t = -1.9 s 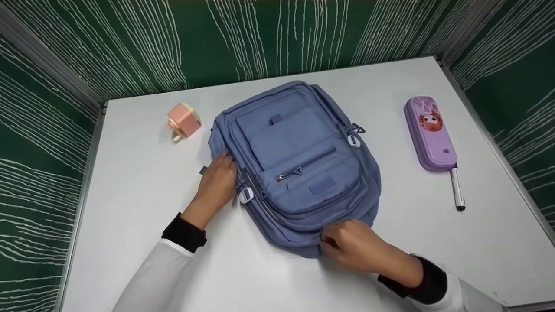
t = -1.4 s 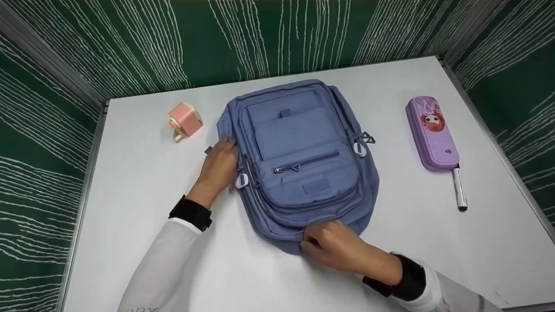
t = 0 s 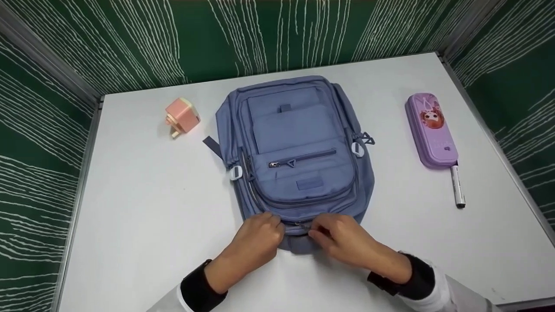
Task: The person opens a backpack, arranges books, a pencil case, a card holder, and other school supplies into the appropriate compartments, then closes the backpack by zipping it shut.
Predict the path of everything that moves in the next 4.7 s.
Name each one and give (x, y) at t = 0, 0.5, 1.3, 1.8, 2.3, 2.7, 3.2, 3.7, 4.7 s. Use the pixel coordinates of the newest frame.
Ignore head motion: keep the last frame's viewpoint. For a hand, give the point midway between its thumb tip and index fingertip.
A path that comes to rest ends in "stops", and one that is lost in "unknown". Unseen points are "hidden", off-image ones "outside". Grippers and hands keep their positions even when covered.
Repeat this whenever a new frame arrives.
left hand: (285, 230) (292, 215) (285, 213) (281, 211) (281, 213) (282, 215) (295, 217) (313, 215) (310, 220)
right hand: (322, 233) (325, 233) (371, 209) (389, 182) (388, 159) (385, 151) (382, 164) (378, 179) (375, 162)

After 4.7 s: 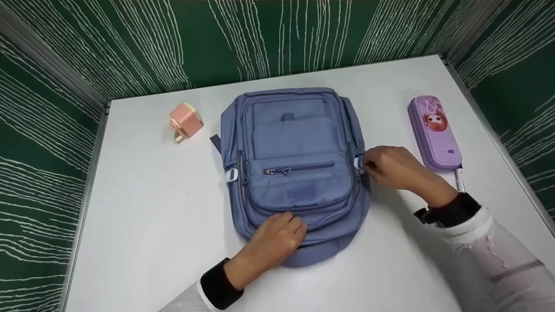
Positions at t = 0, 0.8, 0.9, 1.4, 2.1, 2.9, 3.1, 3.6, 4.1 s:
purple pencil case: (435, 133) (435, 133) (435, 133) (435, 133) (435, 133) (434, 133) (434, 132) (429, 133) (411, 140)
left hand: (312, 223) (308, 215) (307, 216) (305, 219) (305, 218) (305, 193) (305, 183) (305, 168) (304, 159)
right hand: (377, 166) (385, 184) (386, 178) (380, 149) (375, 136) (440, 140) (444, 142) (445, 138) (435, 152)

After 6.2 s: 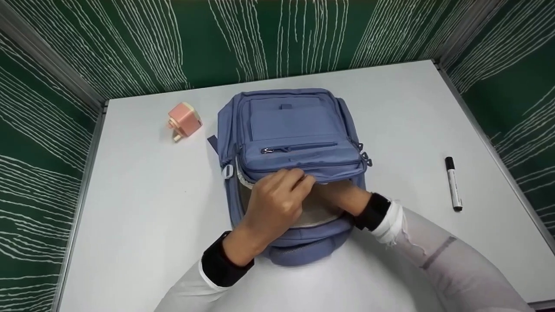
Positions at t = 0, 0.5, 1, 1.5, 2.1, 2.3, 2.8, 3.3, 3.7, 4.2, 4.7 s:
pink pencil sharpener: (185, 120) (185, 120) (185, 120) (185, 120) (185, 120) (185, 120) (187, 117) (185, 118) (184, 121) (190, 130) (204, 163)
left hand: (313, 178) (312, 178) (311, 184) (311, 193) (271, 168) (234, 140) (193, 114) (193, 117) (194, 119) (199, 129) (214, 160)

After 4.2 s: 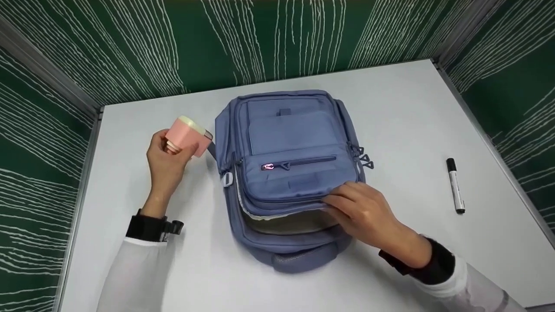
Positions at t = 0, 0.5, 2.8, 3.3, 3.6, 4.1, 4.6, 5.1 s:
pink pencil sharpener: (187, 138) (202, 173) hidden hidden hidden hidden hidden hidden
left hand: (196, 136) (212, 169) (303, 210) (314, 232) (306, 230) (302, 235) stops
right hand: (333, 201) (336, 193) (336, 204) (334, 218) (332, 227) (343, 209) (367, 141) (362, 147)

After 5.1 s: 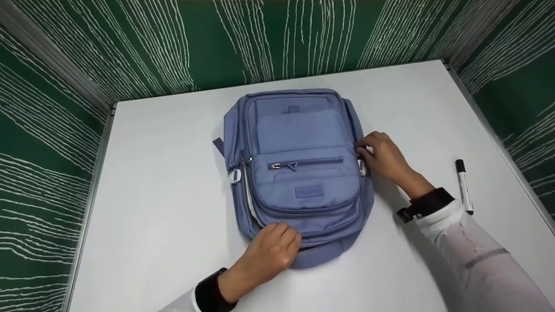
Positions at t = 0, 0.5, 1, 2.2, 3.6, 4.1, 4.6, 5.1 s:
left hand: (307, 234) (308, 234) (307, 230) (316, 225) (319, 220) (314, 224) (313, 234) (314, 236)
right hand: (369, 147) (371, 149) (378, 152) (383, 180) (360, 238) (321, 247) (314, 245) (322, 245)

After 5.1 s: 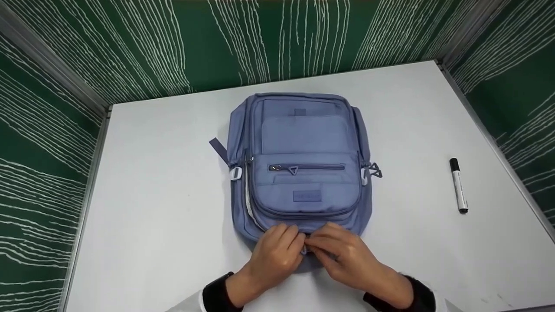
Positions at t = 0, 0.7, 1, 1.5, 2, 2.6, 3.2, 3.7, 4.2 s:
left hand: (310, 236) (316, 241) (311, 241) (292, 233) (266, 220) (250, 213) (244, 191) (237, 171) (238, 155)
right hand: (318, 245) (328, 233) (336, 227) (346, 223) stops

